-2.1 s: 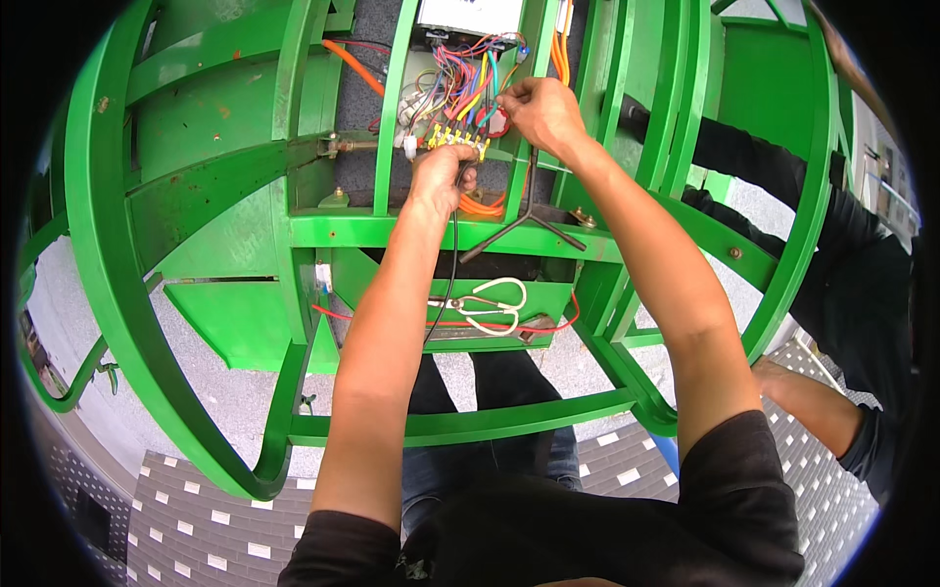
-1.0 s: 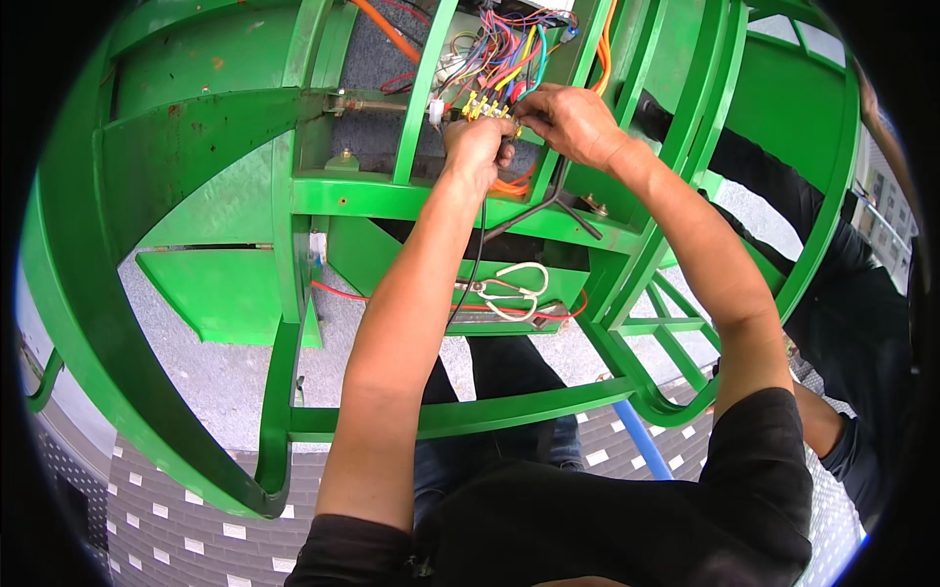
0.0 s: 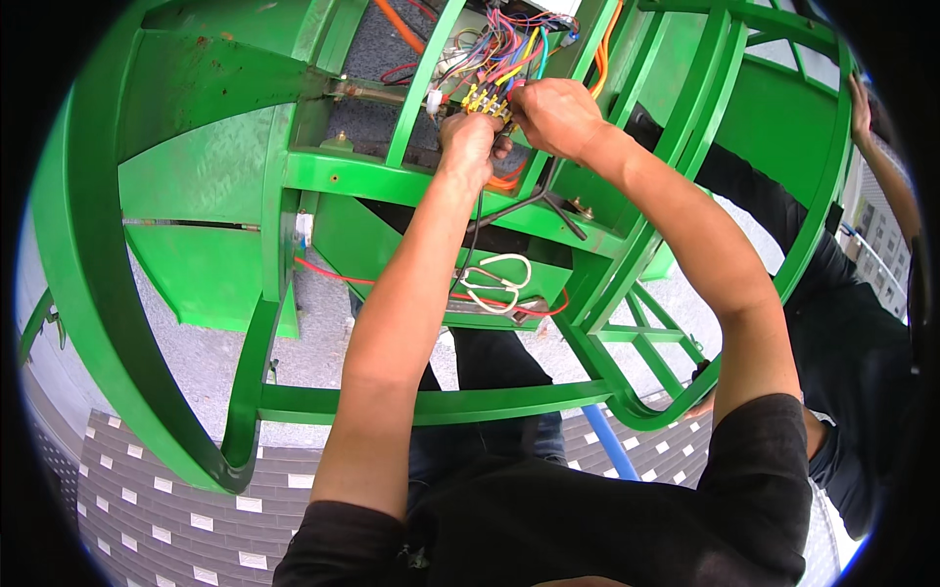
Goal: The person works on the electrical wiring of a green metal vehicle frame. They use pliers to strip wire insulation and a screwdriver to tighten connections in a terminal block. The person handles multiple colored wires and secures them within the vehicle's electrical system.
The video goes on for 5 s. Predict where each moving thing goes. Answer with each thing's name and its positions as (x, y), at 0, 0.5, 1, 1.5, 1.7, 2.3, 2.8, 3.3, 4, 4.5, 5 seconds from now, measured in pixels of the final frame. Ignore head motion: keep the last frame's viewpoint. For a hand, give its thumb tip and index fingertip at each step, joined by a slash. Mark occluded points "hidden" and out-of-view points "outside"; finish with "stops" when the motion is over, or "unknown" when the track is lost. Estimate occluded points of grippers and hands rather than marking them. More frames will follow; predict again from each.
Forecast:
Y-shaped socket wrench: (543, 194) (543, 194) (543, 194) (543, 194) (543, 194) (543, 194) (545, 193) (637, 145) (570, 84) (556, 84) (553, 84)
black wire: (474, 235) (475, 237) (478, 238) (478, 240) (476, 240) (475, 238) (459, 257) (456, 255) (468, 250) stops
right hand: (526, 117)/(530, 114) (527, 115)/(534, 109) (508, 144)/(527, 115) (522, 133)/(534, 125) (522, 125)/(535, 127) (569, 161)/(577, 157) (550, 204)/(551, 169) (618, 142)/(614, 131) (552, 84)/(562, 80) (538, 82)/(561, 91) (544, 49)/(519, 69)

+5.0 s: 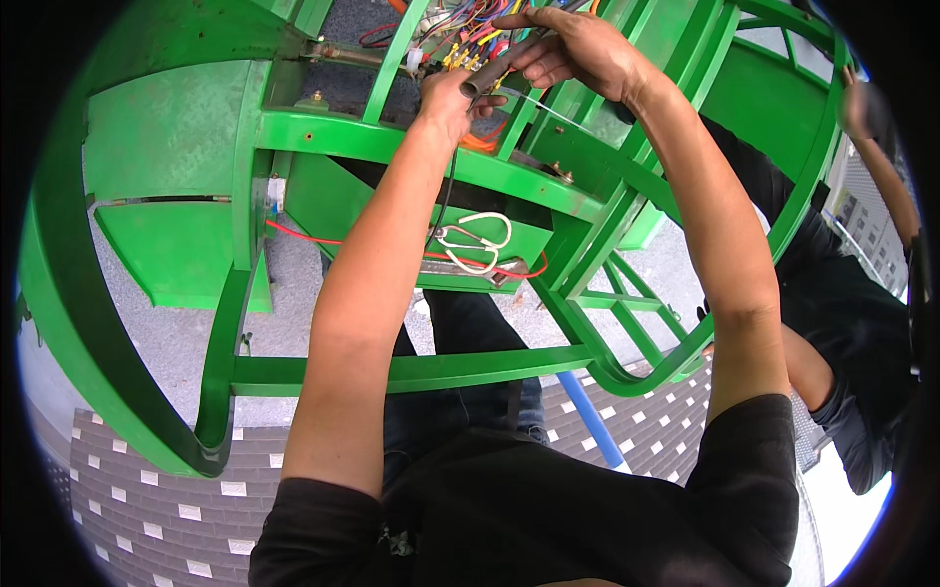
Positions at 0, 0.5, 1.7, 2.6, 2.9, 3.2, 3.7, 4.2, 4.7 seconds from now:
Y-shaped socket wrench: (540, 41) (545, 36) (541, 36) (542, 32) (546, 36) (544, 39) (558, 49) (556, 66) (559, 89)
black wire: (445, 205) (437, 210) (441, 203) (425, 211) (423, 209) (425, 207) (431, 220) (438, 214) (446, 221)
left hand: (486, 77)/(487, 71) (483, 79)/(483, 74) (481, 78)/(479, 73) (456, 79)/(439, 88) (462, 74)/(457, 77) (484, 78)/(488, 66) (483, 80)/(485, 64) (488, 79)/(491, 70) (488, 87)/(490, 75)
right hand: (532, 8)/(505, 28) (529, 28)/outside (528, 40)/(544, 28) (538, 4)/(518, 28) (538, 12)/(518, 34) (535, 26)/(519, 38) (544, 39)/(551, 17) (551, 77)/(546, 64) (542, 94)/(532, 90)

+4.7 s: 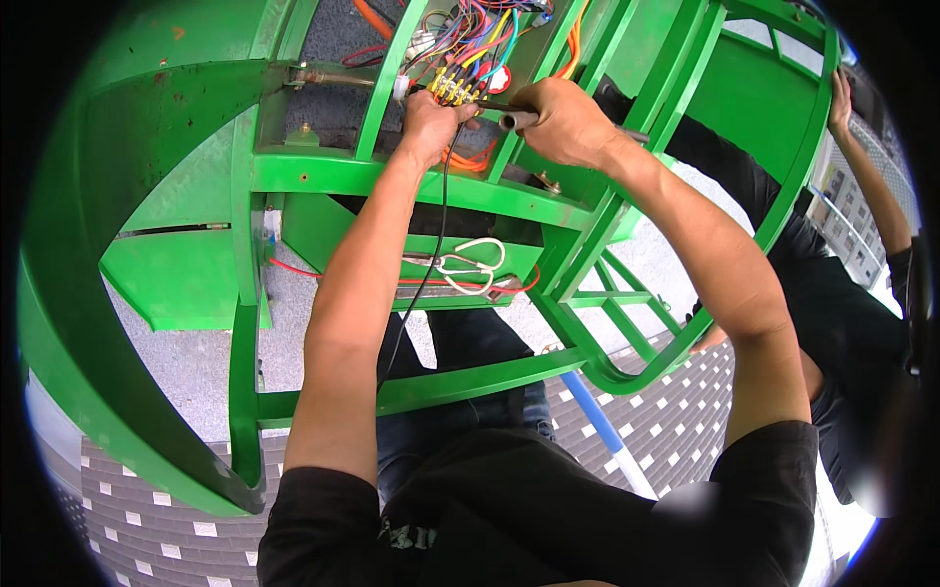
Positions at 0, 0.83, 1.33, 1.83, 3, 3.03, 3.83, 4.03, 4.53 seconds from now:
Y-shaped socket wrench: (546, 114) (577, 122) (563, 116) (566, 108) (547, 104) (555, 98) (529, 71) (541, 67) (541, 66)
left hand: (475, 107)/(476, 95) (477, 112)/(477, 103) (481, 113)/(478, 103) (481, 109)/(481, 96) (471, 109)/(470, 101) (474, 110)/(473, 103) (460, 82)/(449, 66) (462, 81)/(453, 69) (472, 87)/(456, 74)
right hand: (529, 119)/(520, 113) (568, 140)/(536, 104) (551, 131)/(524, 107) (553, 124)/(510, 99) (524, 106)/(516, 104) (525, 104)/(517, 100) (499, 83)/(496, 71) (494, 76)/(493, 70) (495, 77)/(493, 83)

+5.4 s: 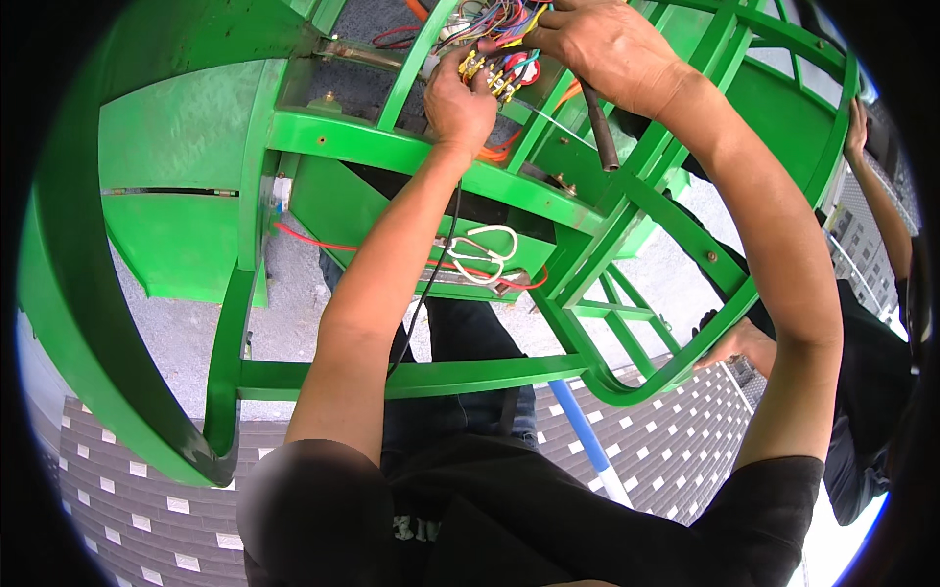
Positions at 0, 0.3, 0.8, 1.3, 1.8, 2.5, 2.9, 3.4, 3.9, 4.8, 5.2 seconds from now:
Y-shaped socket wrench: (573, 44) (648, 50) outside hidden hidden hidden hidden hidden hidden hidden hidden
left hand: (486, 73)/(472, 54) (472, 70)/(472, 62) (468, 64)/(459, 62) (475, 63)/(461, 61) (461, 74)/(459, 58) (459, 74)/(461, 57) (458, 74)/(457, 55) (459, 77)/(457, 56) (454, 80)/(456, 58) (456, 78)/(456, 59) (450, 68)/(452, 59)
right hand: (562, 57)/(550, 42) (633, 47)/(645, 20) outside outside (475, 69)/(485, 63) (475, 63)/(482, 51) (471, 66)/(479, 54) (473, 64)/(481, 54) (496, 35)/(495, 25) (511, 2)/outside (579, 73)/(579, 70)

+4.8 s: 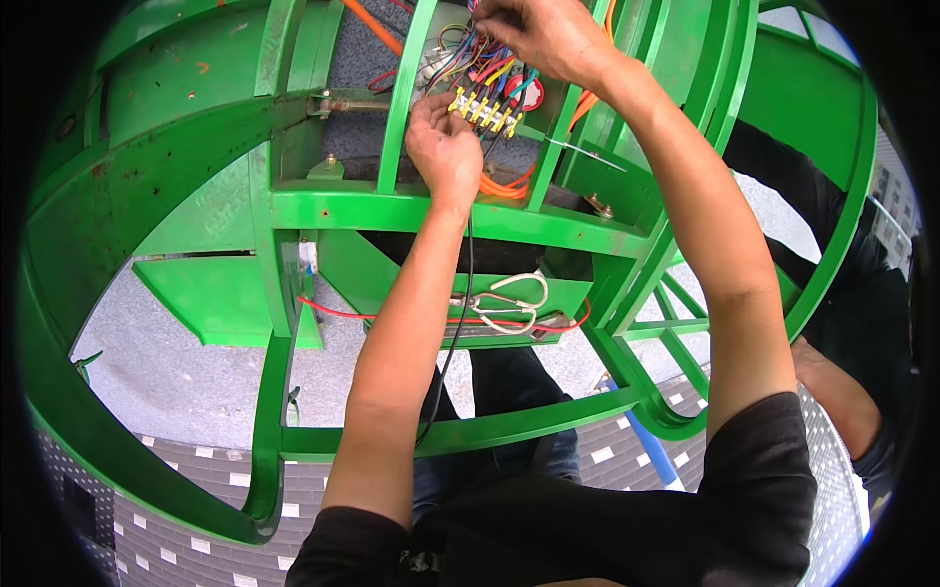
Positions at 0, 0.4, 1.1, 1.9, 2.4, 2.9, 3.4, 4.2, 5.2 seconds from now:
red wire: (452, 321) (452, 321) (471, 307) (564, 454) (419, 534) (367, 576) (369, 570) outside outside
white-handled scissors: (498, 304) (498, 304) (498, 304) (498, 304) (498, 304) (481, 282) (602, 509) outside outside
left hand: (454, 116)/(449, 96) (446, 107)/(446, 97) (380, 289)/(377, 283) (497, 378)/(520, 380) outside/(479, 580) outside outside outside outside
right hand: (483, 23)/(487, 13) (579, 88)/(580, 83) (577, 297)/(568, 303) (643, 424)/(633, 420) (510, 330)/(524, 298) (510, 263)/(498, 248) (574, 489)/(602, 456) outside outside

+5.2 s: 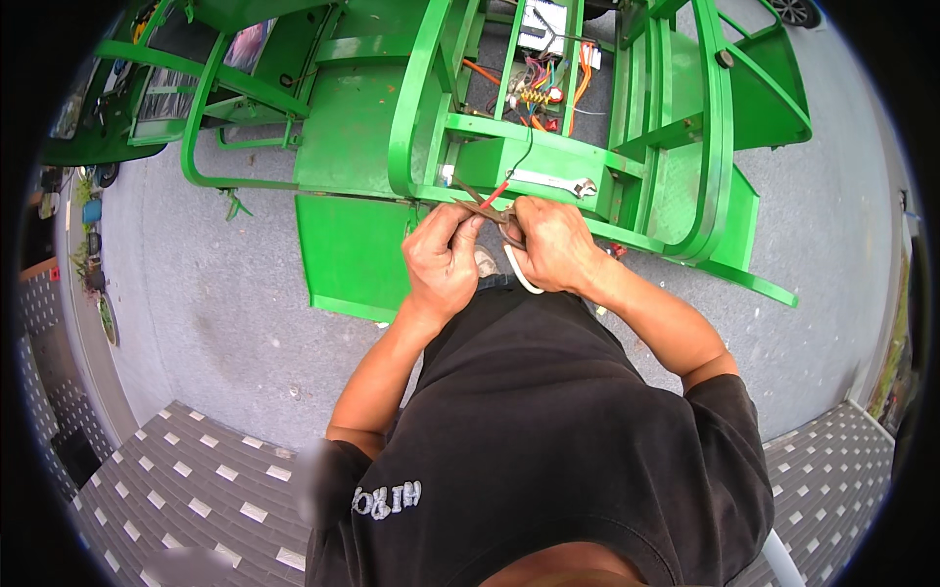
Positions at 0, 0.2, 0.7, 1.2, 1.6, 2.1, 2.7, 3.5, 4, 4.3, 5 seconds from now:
red wire: (491, 200) (490, 199) (487, 218) (479, 207) (477, 213) (474, 208) (469, 212) (458, 217) (465, 226) (471, 230) (482, 223)
white-handled scissors: (502, 220) (501, 220) (503, 228) (499, 217) (496, 219) (496, 219) (490, 246) (477, 239) (484, 240) (488, 238) (497, 234)
left hand: (477, 217)/(476, 210) (475, 214)/(478, 212) (477, 231)/(487, 228) (463, 219)/(469, 211) (461, 228)/(469, 221) (463, 225)/(480, 229) (459, 234)/(471, 248) (449, 236)/(454, 235) (448, 241)/(463, 248) (455, 242)/(471, 257) (465, 235)/(484, 253)
right hand: (507, 243)/(524, 226) (509, 243)/(523, 224) (515, 245)/(523, 224) (507, 231)/(516, 210) (512, 220)/(517, 201) (503, 229)/(512, 210) (489, 273)/(498, 275) (485, 264)/(503, 254) (495, 256)/(504, 237) (500, 244)/(506, 223) (506, 239)/(514, 222)

